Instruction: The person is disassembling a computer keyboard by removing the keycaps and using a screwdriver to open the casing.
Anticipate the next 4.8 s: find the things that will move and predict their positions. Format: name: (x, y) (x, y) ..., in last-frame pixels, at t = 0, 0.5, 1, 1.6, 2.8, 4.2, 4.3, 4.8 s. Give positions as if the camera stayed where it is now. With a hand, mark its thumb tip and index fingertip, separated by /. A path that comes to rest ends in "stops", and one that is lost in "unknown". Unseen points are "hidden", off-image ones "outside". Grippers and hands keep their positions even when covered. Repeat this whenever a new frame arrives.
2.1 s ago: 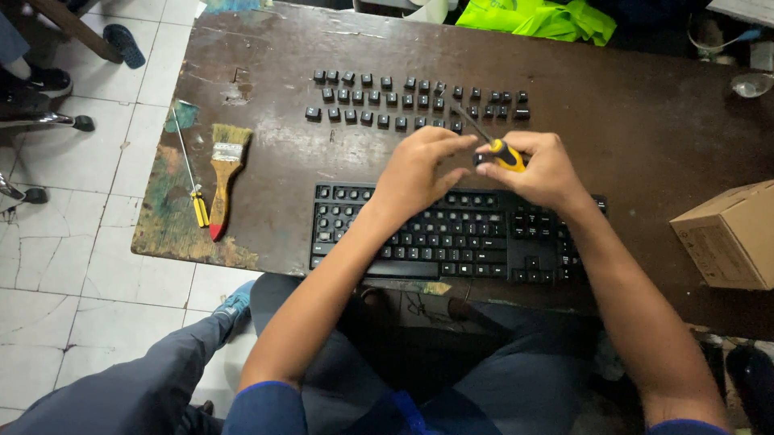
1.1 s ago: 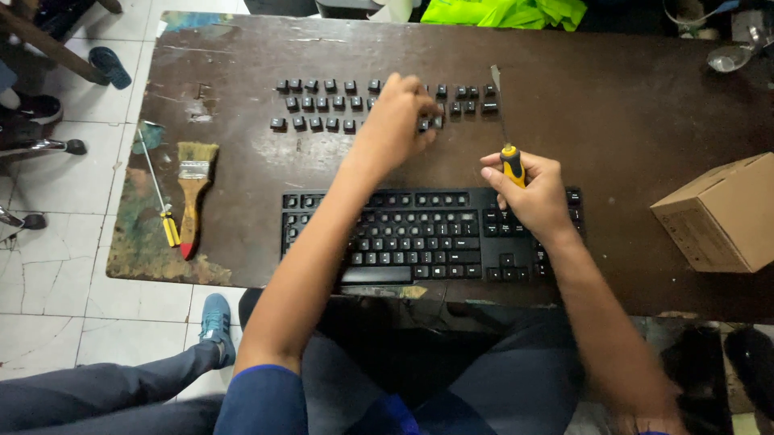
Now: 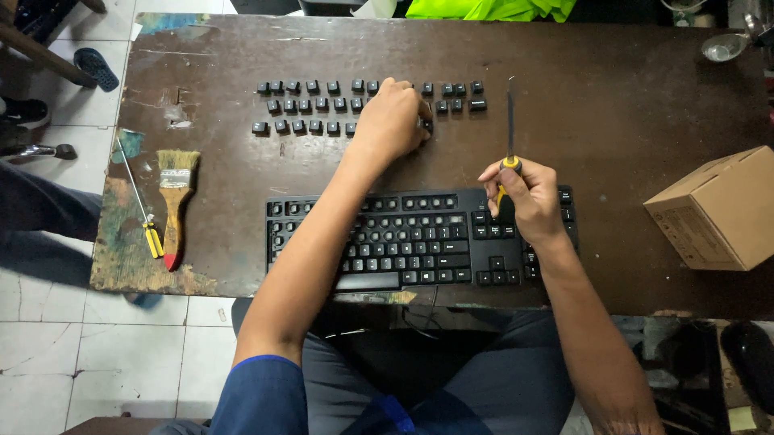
large screwdriver with yellow and black handle: (510, 158) (512, 155) (489, 209) (472, 249) (506, 228) (512, 220) stops
black keycap: hidden hidden hidden hidden (396, 221) (447, 129) stops
left hand: (419, 136)/(428, 121) (420, 137)/(429, 115) (408, 242)/(409, 221) (410, 246)/(409, 234) (398, 230)/(398, 218) (453, 228)/(453, 218) stops
right hand: (500, 171)/(482, 182) (500, 169)/(482, 180) (494, 217)/(488, 213) (476, 266)/(478, 245) (512, 241)/(512, 221) (449, 137)/(447, 124) stops

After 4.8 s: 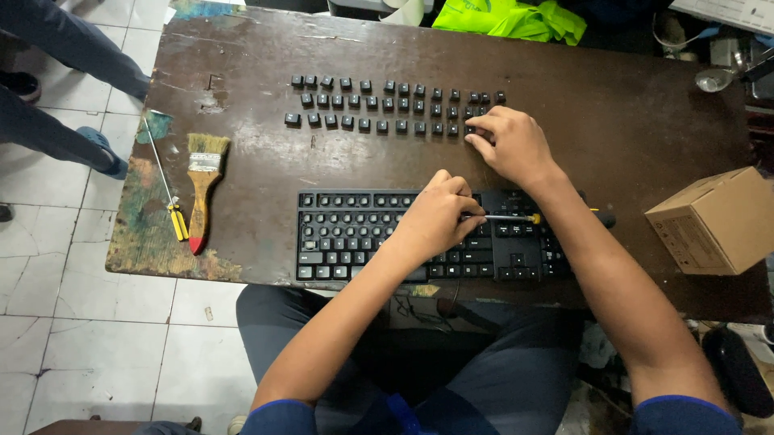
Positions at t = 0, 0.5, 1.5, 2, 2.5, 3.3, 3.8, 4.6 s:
large screwdriver with yellow and black handle: (532, 219) (531, 219) (513, 252) (498, 220) (496, 178) (507, 152) (388, 148) (392, 206)
black keycap: hidden hidden hidden (485, 222) (487, 183) (502, 164) (523, 151) (487, 130)
left hand: (478, 224)/(477, 217) (479, 224)/(479, 215) (457, 247)/(453, 238) (481, 227)/(482, 213) (491, 177)/(482, 169) (501, 170)/(492, 143) (363, 120)/(395, 127) (390, 176)/(409, 190)
right hand: (473, 137)/(471, 125) (493, 145)/(488, 124) (514, 258)/(533, 274) (485, 236)/(487, 210) (489, 188)/(495, 175) (502, 163)/(510, 152) (518, 160)/(525, 147) (495, 140)/(492, 123)

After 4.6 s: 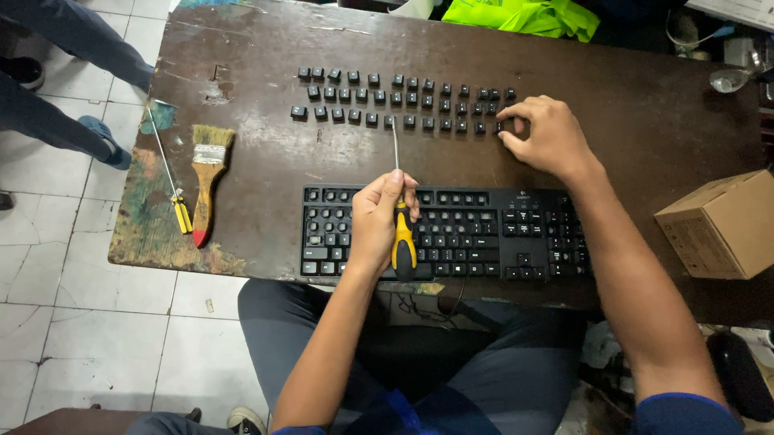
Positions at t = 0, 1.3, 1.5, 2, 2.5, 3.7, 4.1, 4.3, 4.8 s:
large screwdriver with yellow and black handle: (400, 203) (550, 165) (540, 185) (504, 200) (533, 170) (431, 218) stops
black keycap: hidden hidden (497, 198) hidden hidden (512, 127) stops
left hand: (399, 172)/(418, 186) (480, 238)/(477, 233) (496, 206)/(497, 195) (507, 206)/(511, 154) (534, 208)/(557, 145) (428, 185)/(452, 208) (428, 185)/(453, 205) stops
right hand: (505, 137)/(502, 120) (544, 200)/(542, 177) (524, 209)/(535, 196) (511, 217)/(514, 202) (532, 191)/(540, 175) (513, 139)/(512, 120) (517, 140)/(514, 120) (517, 141)/(515, 118) (522, 170)/(520, 148)

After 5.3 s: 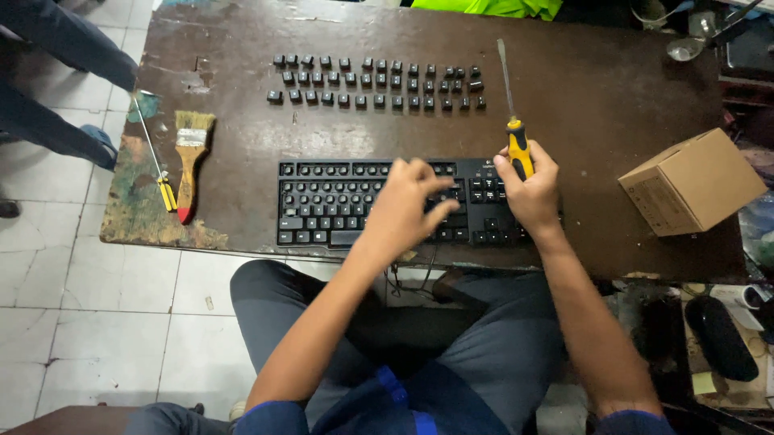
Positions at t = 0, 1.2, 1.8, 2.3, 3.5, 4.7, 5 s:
large screwdriver with yellow and black handle: (514, 122) (493, 167) (479, 166) (394, 160) (353, 164) (384, 191) (355, 221)
black keycap: hidden (478, 175) (495, 133) (507, 102) (494, 102) (484, 105) (484, 105)
left hand: (452, 207)/(450, 187) (477, 171)/(475, 162) (496, 188)/(494, 165) (420, 177)/(420, 161) (378, 173)/(381, 157) (305, 206)/(308, 193) (305, 221)/(306, 210)
right hand: (498, 159)/(501, 158) (478, 182)/(490, 177) (476, 180)/(487, 181) (506, 112)/(520, 88) (494, 109)/(498, 78) (414, 208)/(406, 193) (373, 212)/(373, 219)

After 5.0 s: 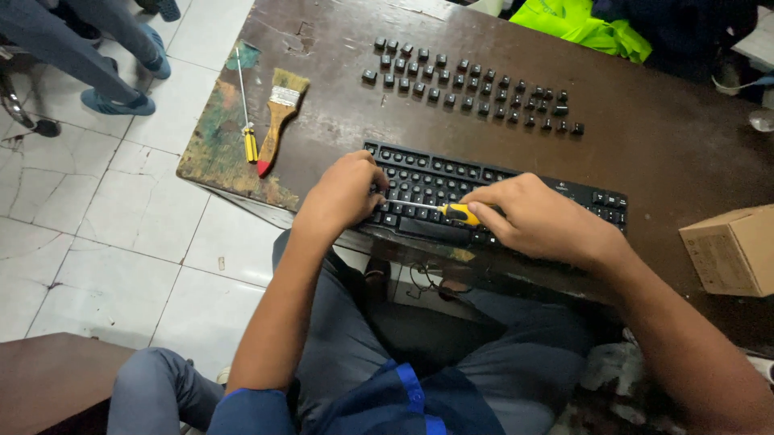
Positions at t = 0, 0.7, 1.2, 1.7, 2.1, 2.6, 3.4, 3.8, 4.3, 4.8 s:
large screwdriver with yellow and black handle: (445, 209) (442, 202) (513, 181) (513, 182) (512, 182) (515, 185) (447, 216) (438, 206) (485, 178) (516, 177)
black keycap: hidden hidden hidden hidden hidden hidden hidden (392, 197) (379, 161) (367, 128)
left hand: (379, 200)/(381, 190) (380, 139)/(377, 132) (386, 102)/(385, 87) (389, 109)/(381, 92) (387, 104)/(379, 89) (387, 100)/(378, 83) (397, 208)/(392, 189) (394, 207)/(392, 192) (387, 158)/(388, 149) (362, 131)/(365, 117)
right hand: (469, 204)/(460, 212) (466, 224)/(460, 196) (517, 208)/(528, 185) (517, 210)/(530, 182) (516, 212)/(529, 184) (519, 213)/(531, 189) (460, 231)/(467, 216) (448, 214)/(457, 203) (503, 193)/(505, 182) (530, 194)/(527, 183)

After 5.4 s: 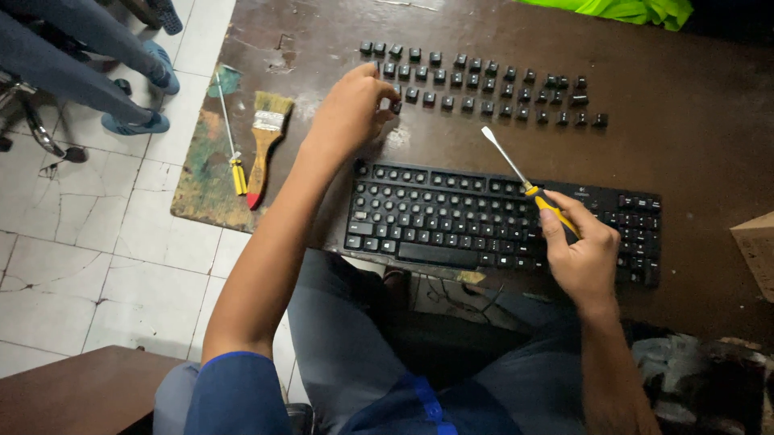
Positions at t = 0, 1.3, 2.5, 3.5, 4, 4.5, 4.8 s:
large screwdriver with yellow and black handle: (531, 190) (498, 220) (539, 199) (540, 200) (539, 199) (510, 222) (492, 244)
left hand: (392, 120)/(397, 105) (408, 240)/(407, 206) (411, 138)/(412, 133) (397, 119)/(409, 109) (400, 124)/(408, 107) (416, 215)/(413, 180) (421, 236)/(418, 213)
right hand: (547, 213)/(545, 195) (522, 246)/(519, 220) (549, 215)/(554, 195) (548, 220)/(557, 198) (547, 221)/(557, 199) (528, 243)/(525, 218) (515, 261)/(510, 238)

